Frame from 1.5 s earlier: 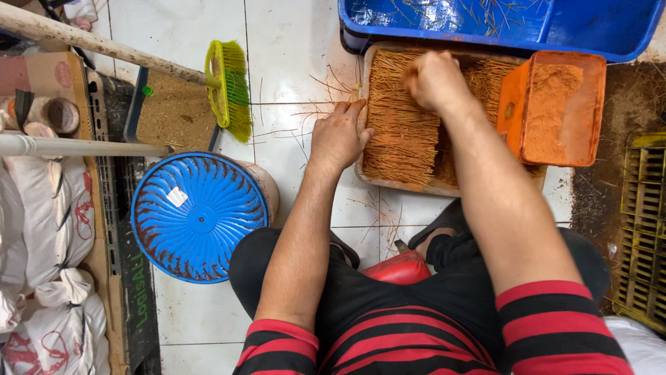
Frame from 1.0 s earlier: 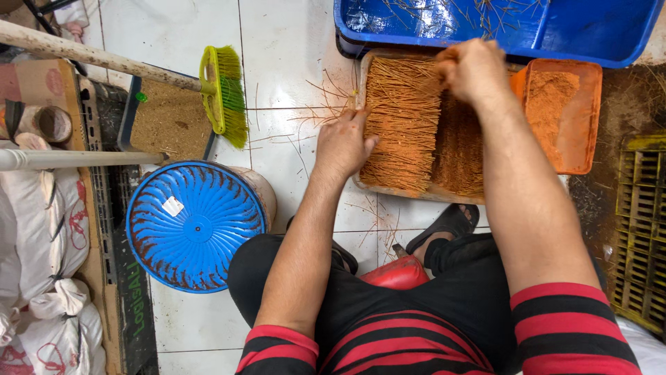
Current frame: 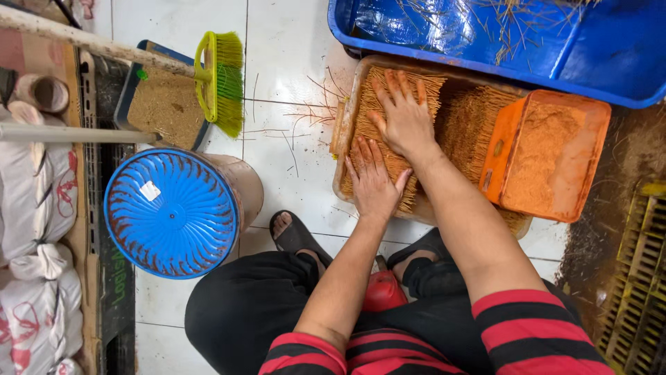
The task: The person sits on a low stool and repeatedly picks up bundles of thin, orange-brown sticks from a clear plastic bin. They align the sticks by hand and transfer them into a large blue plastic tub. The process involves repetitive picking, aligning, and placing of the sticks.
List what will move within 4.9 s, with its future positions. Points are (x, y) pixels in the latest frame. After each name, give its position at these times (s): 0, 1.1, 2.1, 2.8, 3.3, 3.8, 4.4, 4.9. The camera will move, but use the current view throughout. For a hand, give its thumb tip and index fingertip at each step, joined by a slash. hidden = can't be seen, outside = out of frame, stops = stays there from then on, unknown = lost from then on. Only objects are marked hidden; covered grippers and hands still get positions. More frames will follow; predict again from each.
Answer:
left hand: (411, 170)/(368, 140) (409, 167)/(370, 137) (393, 164)/(370, 138) (355, 183)/(352, 157) (325, 180)/(331, 156) (337, 190)/(335, 168) (377, 201)/(371, 176) (393, 58)/(376, 20)
right hand: (369, 114)/(375, 79) (369, 119)/(377, 89) (460, 98)/(450, 105) (426, 176)/(444, 170) (424, 175)/(460, 159) (360, 166)/(370, 137) (373, 122)/(389, 92) unknown

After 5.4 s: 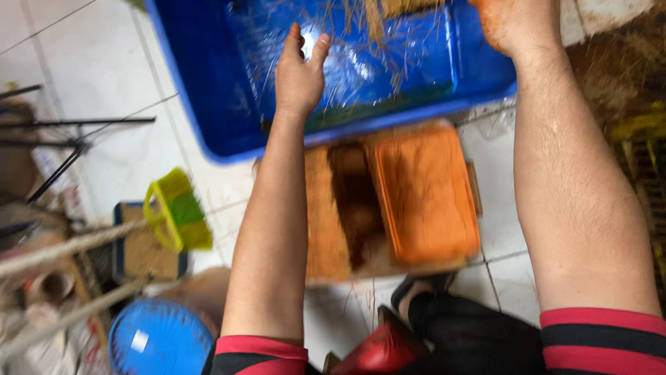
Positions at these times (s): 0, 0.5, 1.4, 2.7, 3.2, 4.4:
bundle of pale yellow sticks: (408, 6) (408, 6) outside outside outside (118, 314)
left hand: (327, 38)/(293, 26) (378, 46)/(349, 37) (404, 13)/(377, 18) outside outside (311, 177)/(307, 172)
right hand: outside (432, 23)/(470, 2) (406, 26)/(415, 21) outside outside (305, 128)/(308, 84)

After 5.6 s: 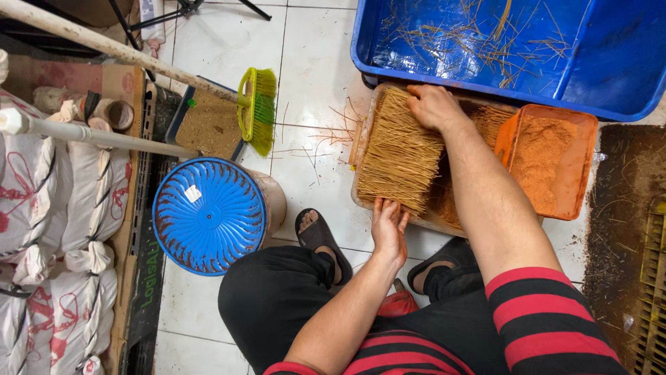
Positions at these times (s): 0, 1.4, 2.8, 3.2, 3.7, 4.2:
bundle of pale yellow sticks: (401, 151) (411, 152) (414, 151) (411, 155) stops
left hand: (393, 205)/(377, 198) (399, 211)/(395, 206) (401, 215)/(392, 201) (406, 216)/(403, 208) (415, 217)/(413, 205) (406, 216)/(405, 208)
right hand: (409, 101)/(410, 87) (410, 171)/(408, 154) (412, 171)/(406, 161) (423, 162)/(419, 150) (416, 155)/(421, 147) (384, 165)/(400, 137)

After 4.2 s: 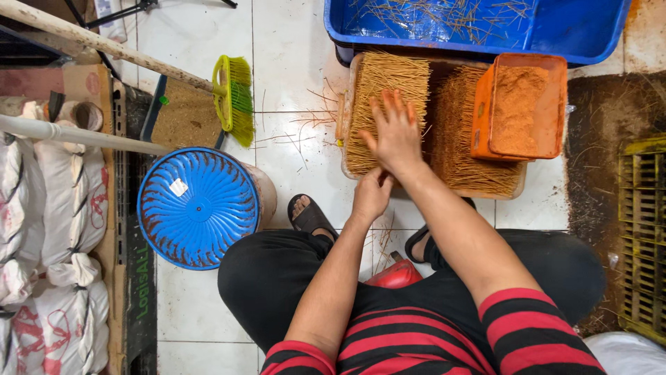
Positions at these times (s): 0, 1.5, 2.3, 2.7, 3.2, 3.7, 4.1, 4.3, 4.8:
left hand: (391, 175)/(389, 169) (355, 59)/(350, 54) (370, 54)/(363, 51) (359, 88)/(354, 82) (357, 128)/(346, 115) (351, 138)/(342, 124) (359, 152)/(348, 136) (370, 169)/(360, 153) (388, 186)/(384, 176)
right hand: (363, 128)/(375, 98) (367, 78)/(387, 57) (438, 49)/(435, 66) (439, 86)/(429, 100) (442, 117)/(437, 125) (399, 154)/(415, 137) (379, 177)/(379, 174) (381, 168)/(385, 162) (398, 131)/(393, 122)

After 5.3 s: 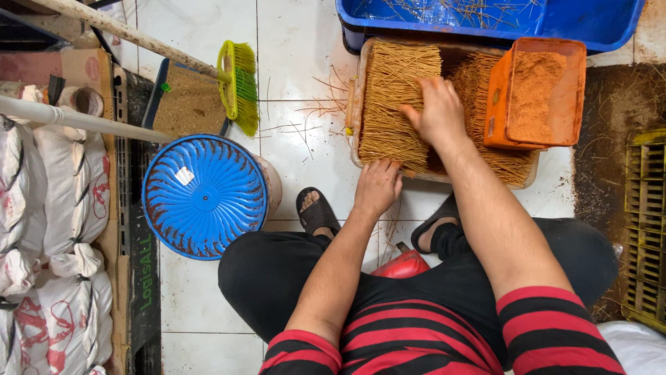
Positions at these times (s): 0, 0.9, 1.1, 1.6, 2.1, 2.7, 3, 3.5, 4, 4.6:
left hand: (399, 177)/(396, 167) (398, 174)/(396, 166) (398, 174)/(397, 165) (399, 174)/(398, 165) (399, 175)/(397, 166) (401, 179)/(398, 170) (400, 180)/(398, 169) (399, 178)/(398, 169) (388, 155)/(389, 148) (375, 110)/(359, 94)
right hand: (398, 112)/(416, 84) (405, 117)/(408, 105) (408, 117)/(409, 111) (405, 126)/(410, 115) (408, 127)/(404, 118) (422, 119)/(413, 112) (403, 142)/(407, 133) (415, 134)/(410, 130) (414, 133)/(414, 129) (446, 89)/(438, 98)

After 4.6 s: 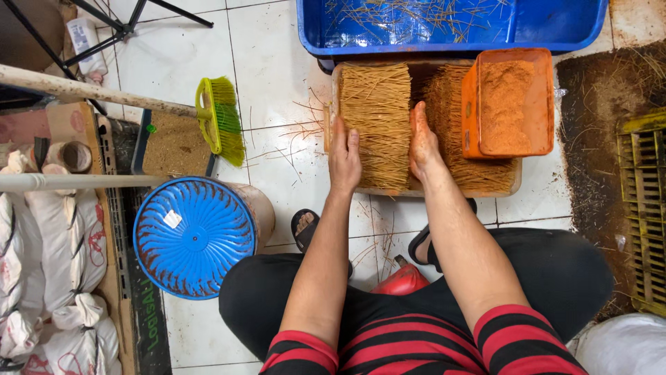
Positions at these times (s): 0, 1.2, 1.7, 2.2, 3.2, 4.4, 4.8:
bundle of pale yellow sticks: (377, 127) (380, 133) (381, 133) (379, 134) stops
left hand: (354, 131)/(337, 115) (341, 96)/(339, 85) (344, 95)/(343, 86) (341, 95)/(341, 86) (340, 95)/(339, 84) (347, 85)/(343, 75) (348, 85)/(344, 75)
right hand: (421, 104)/(418, 109) (355, 99)/(369, 77) (375, 114)/(383, 79) (392, 120)/(375, 100) (389, 102)/(378, 76) (383, 93)/(380, 87) (376, 89)/(377, 80)

